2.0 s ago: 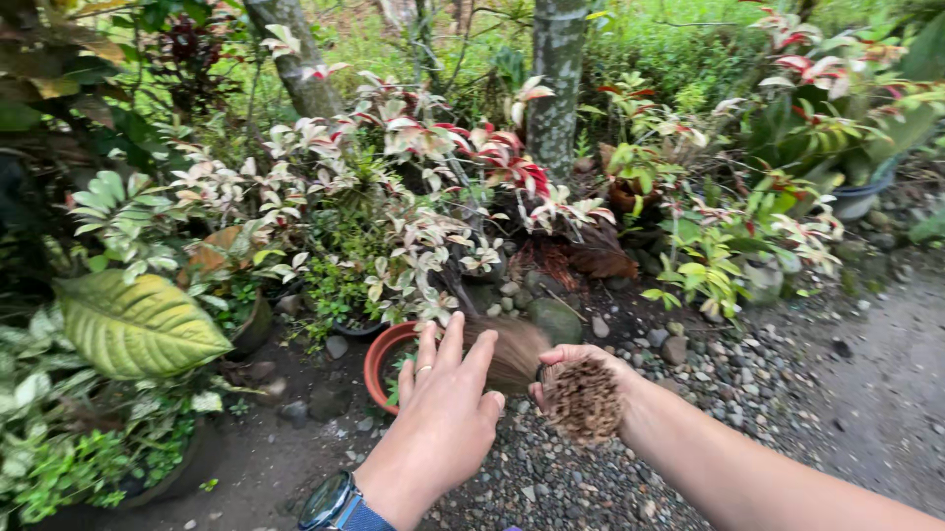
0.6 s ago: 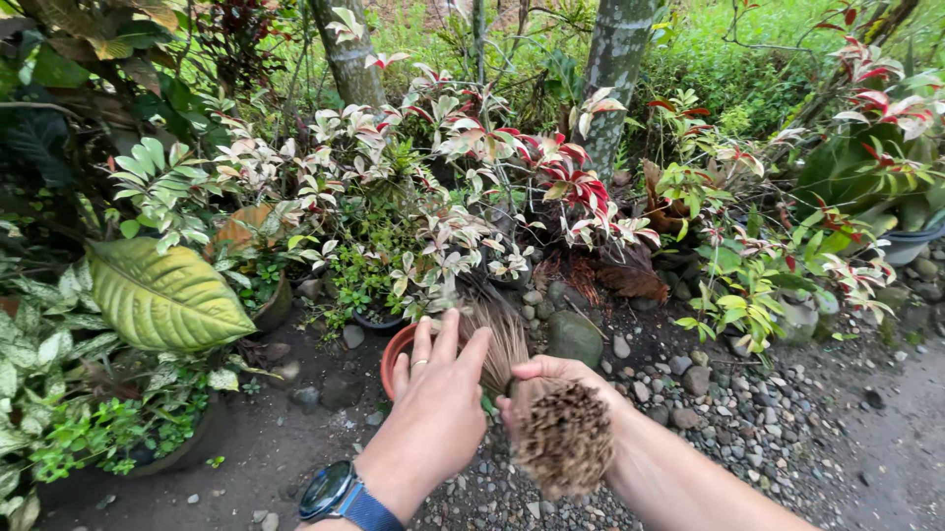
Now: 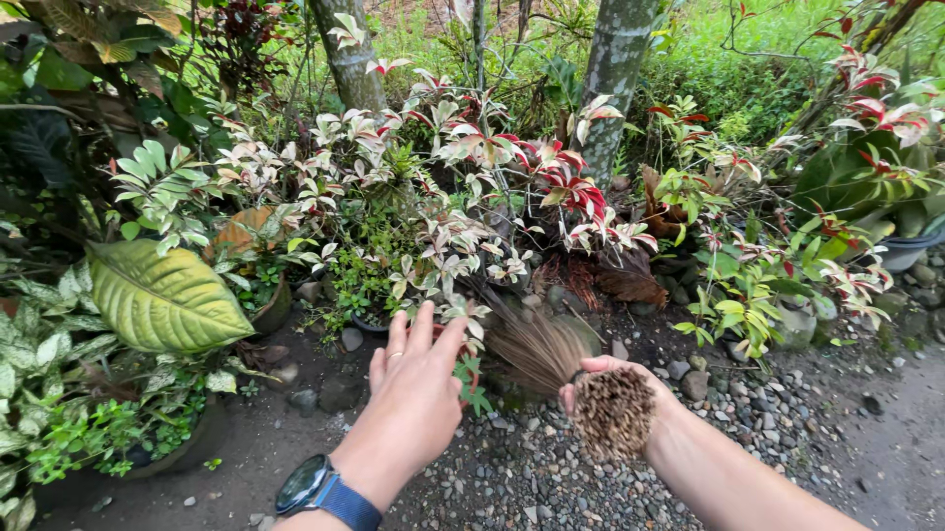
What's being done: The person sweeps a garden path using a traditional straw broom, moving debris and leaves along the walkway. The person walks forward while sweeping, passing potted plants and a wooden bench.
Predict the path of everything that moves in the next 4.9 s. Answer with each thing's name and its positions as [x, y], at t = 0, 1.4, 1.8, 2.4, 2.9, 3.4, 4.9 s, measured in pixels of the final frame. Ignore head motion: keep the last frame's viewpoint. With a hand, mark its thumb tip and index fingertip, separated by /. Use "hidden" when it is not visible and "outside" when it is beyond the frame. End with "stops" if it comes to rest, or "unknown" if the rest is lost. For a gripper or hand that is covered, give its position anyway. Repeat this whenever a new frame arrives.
straw broom: [576, 378] [587, 401] [594, 417] [646, 417] [692, 440] [697, 439] [690, 466]
left hand: [444, 387]/[461, 314] [497, 391]/[505, 315] [503, 394]/[512, 320] [531, 399]/[543, 323] [559, 399]/[575, 325] [571, 405]/[587, 333] [612, 420]/[632, 347]
right hand: [569, 352]/[560, 364] [596, 375]/[590, 388] [598, 373]/[595, 387] [644, 376]/[626, 395] [692, 410]/[671, 416] [709, 398]/[693, 402] [708, 429]/[692, 433]

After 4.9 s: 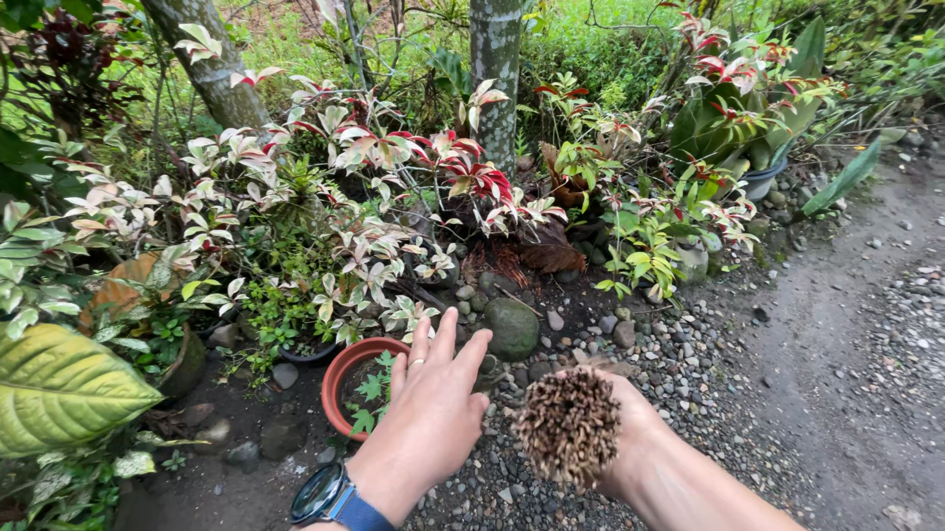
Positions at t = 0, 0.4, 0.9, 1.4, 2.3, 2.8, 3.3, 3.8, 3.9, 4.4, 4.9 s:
straw broom: [567, 419] [641, 421] [665, 430] [673, 462] [734, 511] outside outside outside outside outside outside
left hand: [477, 403]/[485, 327] [501, 401]/[510, 327] [531, 414]/[541, 337] [568, 426]/[582, 346] [624, 529]/[641, 432] outside/[661, 481] outside outside outside outside outside
right hand: [577, 379]/[563, 388] [623, 410]/[621, 428] [646, 410]/[642, 424] [690, 439]/[668, 461] [717, 495]/[703, 506] outside outside outside outside outside outside

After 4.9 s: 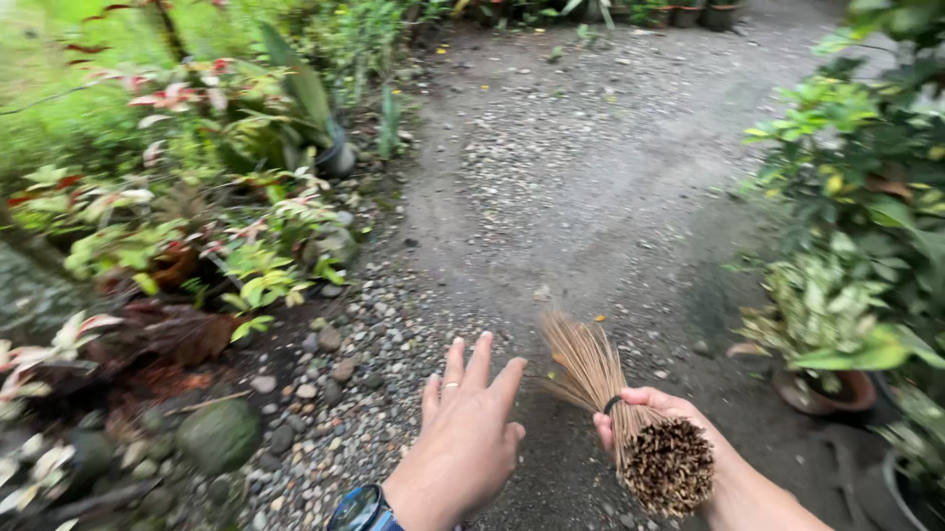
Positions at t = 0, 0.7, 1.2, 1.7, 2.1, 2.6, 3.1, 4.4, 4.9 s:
straw broom: [623, 413] [709, 377] [743, 397] [781, 391] [788, 352] [736, 310] [684, 313] [585, 326] [553, 290]
left hand: [514, 435]/[520, 358] [604, 347]/[621, 291] [670, 319]/[690, 272] [674, 294]/[687, 246] [688, 276]/[693, 230] [662, 285]/[652, 235] [610, 283]/[587, 234] [512, 314]/[484, 259] [471, 326]/[445, 273]
right hand: [629, 393]/[608, 414] [741, 363]/[699, 375] [747, 367]/[725, 382] [768, 358]/[747, 370] [805, 341]/[779, 351] [749, 305]/[728, 319] [687, 295]/[669, 328] [584, 309]/[580, 338] [542, 285]/[539, 298]

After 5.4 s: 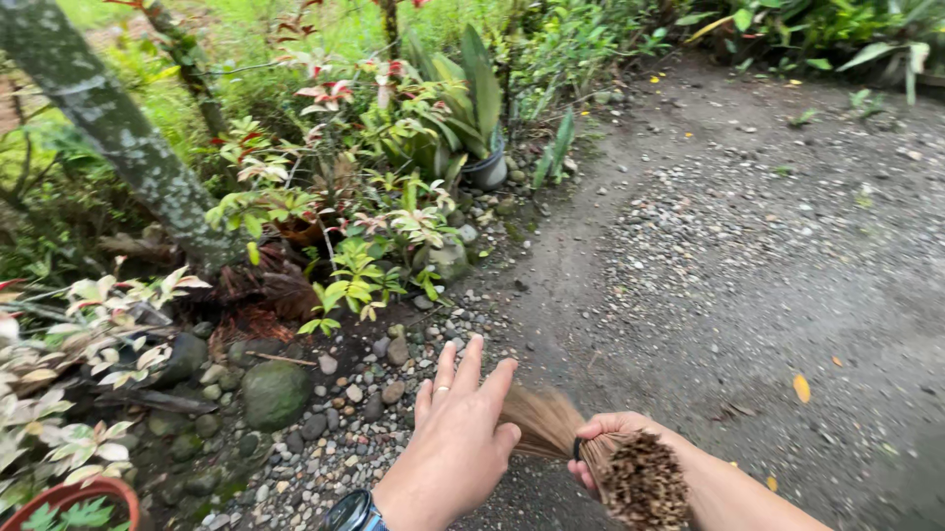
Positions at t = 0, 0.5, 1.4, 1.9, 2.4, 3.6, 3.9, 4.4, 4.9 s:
straw broom: [591, 450] [534, 357] [580, 330] [577, 297] [642, 321] [530, 258] [515, 247] [537, 244] [585, 245]
left hand: [505, 433]/[507, 358] [476, 351]/[467, 291] [496, 317]/[478, 265] [517, 304]/[496, 253] [553, 286]/[536, 239] [500, 228]/[483, 188] [475, 218]/[460, 182] [476, 213]/[462, 179] [510, 213]/[502, 176]
right hand: [594, 428]/[582, 441] [529, 351]/[523, 367] [564, 312]/[567, 323] [564, 286]/[564, 302] [627, 303]/[624, 316] [517, 250]/[511, 262] [502, 242]/[497, 256] [541, 231]/[538, 246] [601, 239]/[595, 246]

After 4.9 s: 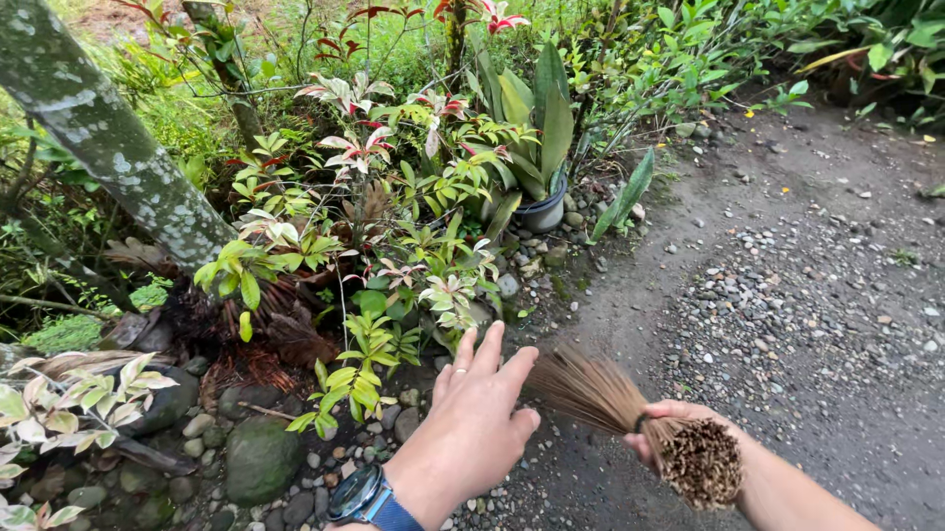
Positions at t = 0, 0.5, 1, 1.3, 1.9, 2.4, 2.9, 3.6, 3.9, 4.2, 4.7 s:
straw broom: [638, 419] [662, 485] outside outside outside outside outside outside outside outside outside
left hand: [529, 419]/[528, 345] [536, 461]/[546, 381] [593, 523]/[610, 432] outside/[682, 455] outside outside outside outside outside outside outside
right hand: [664, 418]/[653, 423] [699, 486]/[678, 487] outside outside outside outside outside outside outside outside outside

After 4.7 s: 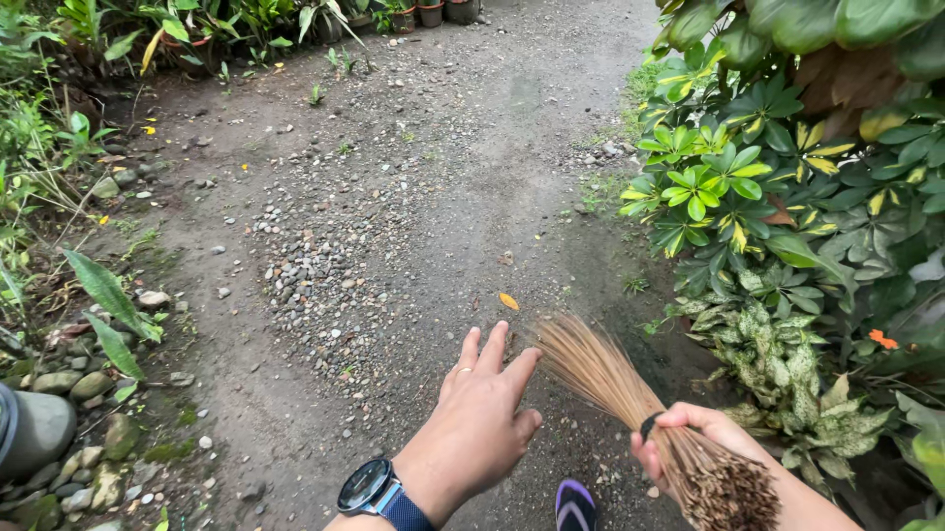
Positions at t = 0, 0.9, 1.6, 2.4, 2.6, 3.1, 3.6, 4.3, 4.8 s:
straw broom: [653, 422] [679, 325] [629, 306] [598, 334] [604, 321] [561, 333] [492, 309] [371, 332] [288, 337]
left hand: [532, 421]/[531, 350] [609, 320]/[590, 267] [545, 324]/[523, 273] [506, 325]/[484, 276] [502, 316]/[478, 268] [479, 323]/[452, 276] [410, 361]/[379, 311] [245, 371]/[216, 321] [172, 369]/[140, 329]
right hand: [653, 416]/[630, 438] [659, 300]/[651, 312] [626, 293]/[619, 316] [603, 323]/[609, 345] [601, 305]/[604, 330] [554, 323]/[557, 348] [482, 312]/[486, 327] [355, 328]/[361, 345] [271, 329]/[277, 355]

